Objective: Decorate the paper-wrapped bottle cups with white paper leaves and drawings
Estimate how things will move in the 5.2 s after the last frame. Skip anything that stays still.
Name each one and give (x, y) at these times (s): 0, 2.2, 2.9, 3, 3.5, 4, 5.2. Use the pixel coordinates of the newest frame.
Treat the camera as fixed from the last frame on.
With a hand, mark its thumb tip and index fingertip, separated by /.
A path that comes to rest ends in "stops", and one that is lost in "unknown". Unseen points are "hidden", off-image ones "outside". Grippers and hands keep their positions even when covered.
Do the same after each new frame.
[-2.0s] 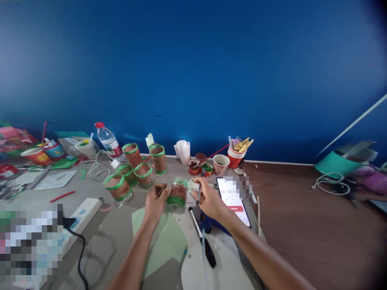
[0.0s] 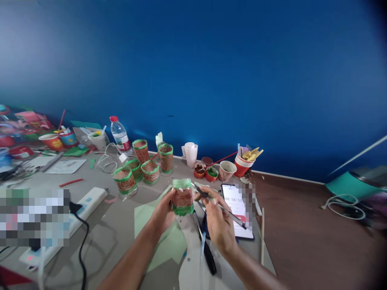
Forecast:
clear pen with black ends: (220, 206) (209, 212) stops
left hand: (177, 188)/(189, 191) (181, 190)/(180, 191) stops
right hand: (210, 198)/(200, 192) (197, 204)/(192, 200) stops

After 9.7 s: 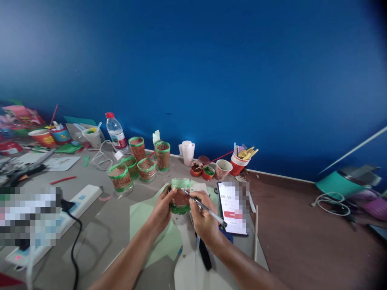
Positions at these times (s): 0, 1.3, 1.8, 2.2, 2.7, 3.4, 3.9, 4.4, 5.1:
brown paper-wrapped cup with green trim: (180, 197) (180, 197) (180, 197) (180, 197) (180, 197) (180, 196) (180, 196) (175, 192) (173, 191)
clear pen with black ends: (205, 209) (205, 209) (205, 209) (205, 208) (205, 208) (205, 208) (209, 209) (199, 202) (182, 220)
left hand: (179, 188)/(179, 188) (179, 187)/(179, 189) (179, 187)/(179, 189) (179, 187)/(178, 189) (179, 187)/(179, 189) (179, 188)/(180, 188) (178, 186)/(181, 189) (171, 183)/(175, 184) (168, 182)/(171, 183)
right hand: (194, 199)/(190, 196) (194, 199)/(189, 196) (194, 199)/(189, 196) (194, 199)/(189, 197) (194, 199)/(189, 197) (194, 199)/(189, 197) (196, 199)/(191, 196) (195, 197)/(189, 188) (192, 207)/(185, 203)

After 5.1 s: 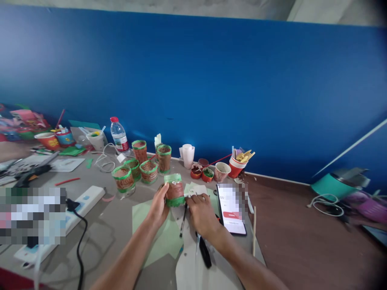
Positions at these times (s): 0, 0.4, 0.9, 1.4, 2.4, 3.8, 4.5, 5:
red paintbrush: (221, 160) (221, 160) (221, 160) (221, 160) (221, 160) (214, 151) (220, 150) (215, 151)
right hand: (192, 207)/(185, 204) (194, 200)/(188, 198) (200, 193)/(194, 194) (218, 182)/(209, 176) (218, 162)/(217, 161) (214, 153)/(214, 151) (221, 149)/(222, 145) (208, 156)/(208, 159)

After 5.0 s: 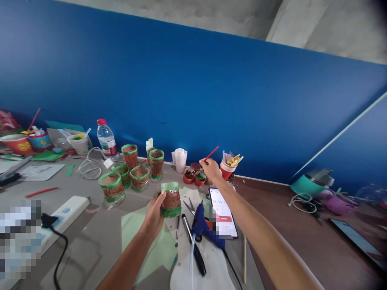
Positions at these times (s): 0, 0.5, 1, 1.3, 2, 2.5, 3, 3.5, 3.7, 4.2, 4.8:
red paintbrush: (209, 156) (216, 159) (215, 159) (212, 167) (223, 189) (223, 183) (226, 184) (225, 186) (228, 188) (215, 209) (211, 210)
right hand: (201, 161)/(201, 164) (206, 164)/(202, 166) (205, 164)/(201, 167) (204, 170)/(198, 171) (211, 185)/(205, 185) (210, 180)/(207, 178) (213, 182)/(210, 181) (210, 184)/(207, 182) (214, 184)/(210, 182) (204, 200)/(197, 197) (202, 200)/(195, 198)

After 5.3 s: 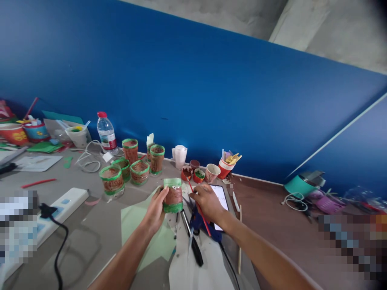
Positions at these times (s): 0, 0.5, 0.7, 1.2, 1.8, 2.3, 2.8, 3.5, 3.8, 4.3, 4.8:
red paintbrush: (200, 210) (202, 205) (204, 210) (202, 208) (238, 190) (225, 171) (216, 169) (212, 172) (214, 173) (240, 179) (233, 186)
right hand: (197, 198)/(190, 197) (197, 193)/(189, 191) (198, 197)/(191, 196) (197, 196)/(190, 196) (218, 182)/(215, 180) (212, 171)/(209, 171) (207, 170)/(203, 171) (205, 172)/(201, 173) (208, 174)/(203, 174) (227, 174)/(222, 175) (222, 182)/(217, 182)

